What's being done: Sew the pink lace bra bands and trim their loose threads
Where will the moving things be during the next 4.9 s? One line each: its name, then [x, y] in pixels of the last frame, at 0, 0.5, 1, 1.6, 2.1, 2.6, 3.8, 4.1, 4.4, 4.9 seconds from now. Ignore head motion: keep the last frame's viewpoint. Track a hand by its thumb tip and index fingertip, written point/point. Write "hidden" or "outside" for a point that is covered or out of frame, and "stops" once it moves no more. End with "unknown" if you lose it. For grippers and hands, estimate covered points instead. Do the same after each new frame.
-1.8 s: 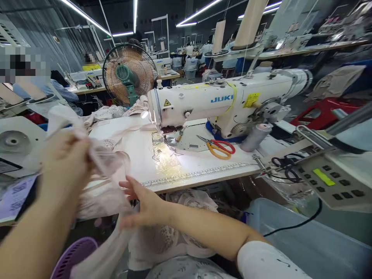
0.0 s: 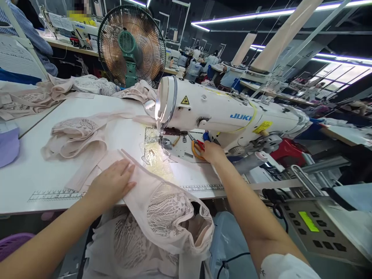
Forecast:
pink lace bra: [158, 208] [154, 212] [160, 221] [159, 226] [158, 222] [149, 224] [146, 222] [147, 222] stops
small gray flat blade: hidden hidden hidden [164, 179] [157, 185] [124, 168] stops
left hand: [133, 180]/[132, 168] [133, 192]/[133, 175] [142, 201]/[139, 180] [118, 185]/[122, 175] [121, 182]/[124, 169] stops
right hand: [202, 151]/[204, 149] [191, 158]/[189, 154] [188, 159]/[184, 161] [162, 180]/[163, 183] [156, 185]/[161, 188] [125, 169]/[126, 171] [131, 173]/[130, 175] [128, 169]/[128, 172] [127, 171]/[128, 174] [129, 173]/[129, 174]

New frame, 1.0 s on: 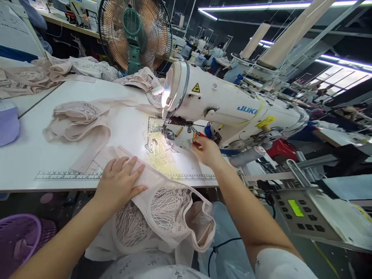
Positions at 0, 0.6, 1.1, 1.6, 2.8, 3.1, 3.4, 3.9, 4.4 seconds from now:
pink lace bra: [163, 203] [162, 207] [161, 203] [152, 205] [151, 202] [151, 202] [152, 204] stops
small gray flat blade: hidden [168, 165] [161, 170] [128, 153] [129, 154] [127, 151] [128, 154] [128, 154] [141, 162]
left hand: [145, 184]/[142, 166] [123, 168]/[126, 160] [125, 166]/[127, 155] stops
right hand: [190, 147]/[186, 150] [166, 165]/[167, 168] [161, 169]/[165, 173] [129, 154]/[130, 157] [135, 159]/[133, 161] [132, 154]/[132, 158] [131, 157]/[131, 159] [133, 158]/[132, 160] [148, 166]/[145, 169]

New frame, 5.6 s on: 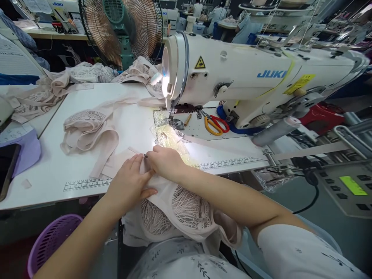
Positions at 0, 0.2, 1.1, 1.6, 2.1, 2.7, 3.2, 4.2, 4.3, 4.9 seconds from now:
small gray flat blade: [145, 156] [150, 162] [149, 158] [163, 164] [176, 171] [157, 163] [176, 169] [181, 170] [180, 169] [166, 165]
left hand: [153, 190]/[154, 167] [151, 189]/[154, 166] [150, 188]/[154, 167] [151, 186]/[157, 166] [160, 178]/[155, 166] [166, 190]/[164, 171] [166, 190]/[166, 170] [164, 182]/[163, 169] [167, 183]/[167, 170] [169, 185]/[170, 172]
right hand: [152, 162]/[151, 161] [156, 163]/[155, 164] [158, 163]/[156, 165] [173, 168]/[169, 170] [180, 173]/[182, 179] [164, 166]/[163, 168] [186, 173]/[185, 177] [186, 172]/[189, 178] [184, 171]/[188, 177] [172, 168]/[173, 170]

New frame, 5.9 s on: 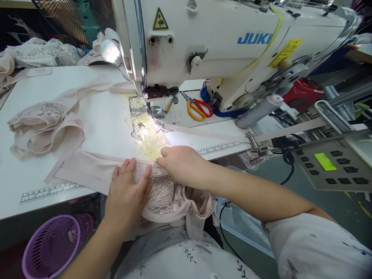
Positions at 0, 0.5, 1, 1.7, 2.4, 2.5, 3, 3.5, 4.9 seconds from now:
pink lace bra: [156, 195] [156, 195] [156, 194] [158, 191] [151, 189] [155, 189] [156, 193] stops
small gray flat blade: [156, 162] [150, 162] [155, 162] [172, 162] [162, 160] [161, 156] [142, 149] [155, 154] [155, 153]
left hand: [147, 181]/[149, 167] [147, 180]/[148, 167] [146, 180]/[148, 166] [147, 180]/[149, 166] [143, 164]/[144, 151] [151, 169]/[149, 153] [156, 177]/[152, 161] [156, 177]/[154, 158] [157, 176]/[155, 158]
right hand: [168, 165]/[166, 169] [162, 165]/[160, 167] [166, 166]/[161, 167] [182, 165]/[180, 170] [165, 161]/[170, 167] [165, 158]/[169, 164] [152, 156]/[151, 157] [167, 159]/[164, 162] [163, 157]/[162, 159]

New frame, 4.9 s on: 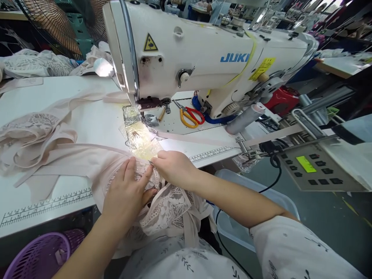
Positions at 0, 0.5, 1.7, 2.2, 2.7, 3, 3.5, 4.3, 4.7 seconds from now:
pink lace bra: [154, 203] [156, 202] [159, 200] [160, 198] [160, 198] [158, 198] [158, 201] [158, 201] [156, 204]
small gray flat blade: [151, 162] [162, 166] [173, 171] [163, 165] [176, 169] [168, 163] [163, 166] [169, 167] [158, 163]
left hand: [153, 186]/[151, 167] [152, 185]/[150, 168] [153, 189]/[165, 173] [151, 188]/[164, 173] [154, 188]/[165, 173] [154, 191]/[165, 175] [153, 191]/[164, 175] [154, 192]/[165, 175] [149, 196]/[155, 177]
right hand: [159, 166]/[157, 168] [171, 171]/[169, 174] [178, 178]/[180, 180] [171, 174]/[168, 174] [181, 175]/[179, 176] [172, 167]/[167, 162] [169, 172]/[166, 171] [175, 173]/[169, 170] [164, 173]/[164, 175]

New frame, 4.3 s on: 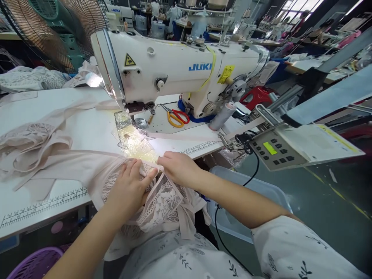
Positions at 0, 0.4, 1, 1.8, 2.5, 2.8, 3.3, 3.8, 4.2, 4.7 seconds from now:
pink lace bra: [150, 194] [148, 197] [146, 198] [137, 199] [139, 198] [140, 197] [141, 195] [140, 195] stops
small gray flat blade: [158, 162] [148, 160] [142, 160] [134, 160] [135, 154] [133, 162] [135, 162] [136, 159] [131, 161] [133, 154]
left hand: [147, 186]/[156, 170] [142, 190]/[147, 173] [144, 199]/[149, 180] [131, 182]/[130, 169] stops
right hand: [164, 167]/[159, 166] [155, 168]/[155, 170] [159, 151]/[161, 152] [138, 166]/[143, 168] [140, 157]/[142, 160] [140, 160]/[138, 161] [143, 162]/[143, 164] [143, 161]/[141, 162] [140, 163]/[140, 165] [142, 161]/[142, 163]

